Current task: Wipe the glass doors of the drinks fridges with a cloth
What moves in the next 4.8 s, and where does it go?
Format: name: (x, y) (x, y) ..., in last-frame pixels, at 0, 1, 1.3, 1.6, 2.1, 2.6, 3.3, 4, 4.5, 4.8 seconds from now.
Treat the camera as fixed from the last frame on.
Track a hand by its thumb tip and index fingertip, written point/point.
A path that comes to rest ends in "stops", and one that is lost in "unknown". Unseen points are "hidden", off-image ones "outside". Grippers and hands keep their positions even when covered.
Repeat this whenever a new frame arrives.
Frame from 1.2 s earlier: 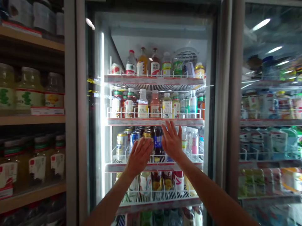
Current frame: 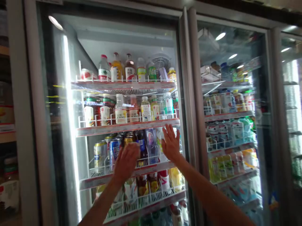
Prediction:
small white cloth: (133, 149) (141, 100) (165, 120) (165, 92) (175, 92) (154, 74) (157, 77) (91, 76) (63, 85) (121, 90)
left hand: (137, 155)/(140, 146) (148, 111)/(150, 102) (163, 125)/(170, 119) (168, 102)/(172, 93) (178, 105)/(182, 98) (165, 83)/(165, 75) (159, 82)/(160, 75) (105, 80)/(101, 69) (77, 85)/(73, 74) (123, 97)/(126, 88)
right hand: (163, 139)/(162, 127) (176, 134)/(177, 123) (177, 129)/(178, 118) (181, 115)/(184, 103) (192, 111)/(196, 98) (189, 103)/(193, 89) (170, 82)/(171, 70) (157, 82)/(159, 71) (149, 86)/(152, 75) (150, 86)/(152, 77)

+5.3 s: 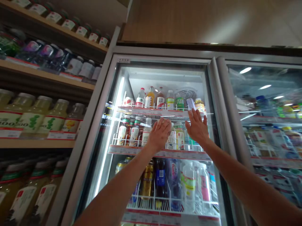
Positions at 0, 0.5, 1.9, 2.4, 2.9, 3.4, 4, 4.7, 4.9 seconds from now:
small white cloth: (165, 124) (156, 134) (145, 146) (143, 153) (159, 157) (148, 158) (133, 164) (116, 144) (154, 156)
left hand: (166, 131)/(170, 123) (155, 140)/(159, 132) (146, 155)/(150, 144) (144, 161)/(149, 150) (159, 166)/(166, 156) (148, 168)/(155, 157) (135, 174)/(141, 164) (125, 150)/(124, 139) (150, 165)/(159, 157)
right hand: (185, 121)/(187, 110) (190, 123)/(192, 113) (181, 133)/(181, 123) (177, 143)/(178, 131) (176, 144)/(178, 131) (177, 144)/(178, 132) (178, 146)/(178, 134) (177, 151)/(183, 138) (176, 152)/(182, 139)

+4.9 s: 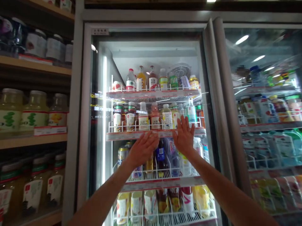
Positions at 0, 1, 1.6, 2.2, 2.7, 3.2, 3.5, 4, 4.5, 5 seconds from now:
small white cloth: (152, 137) (141, 121) (115, 119) (121, 133) (158, 117) (188, 95) (192, 98) (199, 105) (203, 117) (205, 124)
left hand: (149, 145)/(157, 137) (143, 130)/(148, 121) (127, 127)/(128, 116) (127, 142)/(127, 131) (154, 134)/(147, 117) (133, 126)/(125, 113) (132, 127)/(125, 115) (139, 127)/(133, 114) (139, 127)/(133, 114) (139, 130)/(133, 117)
right hand: (172, 131)/(177, 118) (174, 131)/(177, 119) (173, 131)/(176, 119) (174, 131)/(176, 119) (150, 132)/(149, 122) (181, 102)/(181, 92) (185, 106)/(182, 98) (193, 112)/(192, 102) (194, 124)/(194, 113) (197, 132)/(199, 121)

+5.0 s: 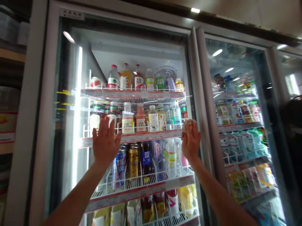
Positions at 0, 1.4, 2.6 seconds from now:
small white cloth: (189, 126) (182, 121) (109, 200)
left hand: (120, 134)/(113, 119) (122, 146)/(115, 132) (78, 178)/(72, 161)
right hand: (182, 134)/(183, 123) (176, 130)/(175, 119) (116, 207)/(102, 206)

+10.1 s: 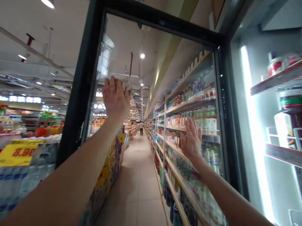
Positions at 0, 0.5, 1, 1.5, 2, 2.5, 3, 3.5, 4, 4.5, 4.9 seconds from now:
small white cloth: (122, 86) (129, 99) (145, 117) (210, 124) (191, 122) (194, 135) (185, 140) (156, 150) (152, 141) (125, 127) (117, 123)
glass fridge door: (153, 154) (153, 154) (153, 154) (153, 154) (153, 154) (153, 154) (153, 154) (153, 154) (155, 161) (161, 160) (158, 160)
left hand: (134, 96)/(130, 86) (134, 108)/(131, 95) (144, 129)/(138, 112) (135, 138)/(126, 122) (131, 149)/(125, 134) (131, 147)/(126, 132) (135, 160)/(129, 147) (135, 159)/(130, 145) (154, 155)/(154, 141) (127, 139)/(128, 127) (122, 137)/(125, 125)
right hand: (182, 134)/(186, 120) (181, 134)/(184, 121) (145, 125)/(144, 113) (195, 125)/(195, 116) (180, 129)/(182, 117) (185, 141)/(186, 130) (180, 151)/(179, 140) (164, 154)/(158, 143) (155, 151)/(157, 135) (172, 150)/(173, 137) (174, 150)/(174, 136)

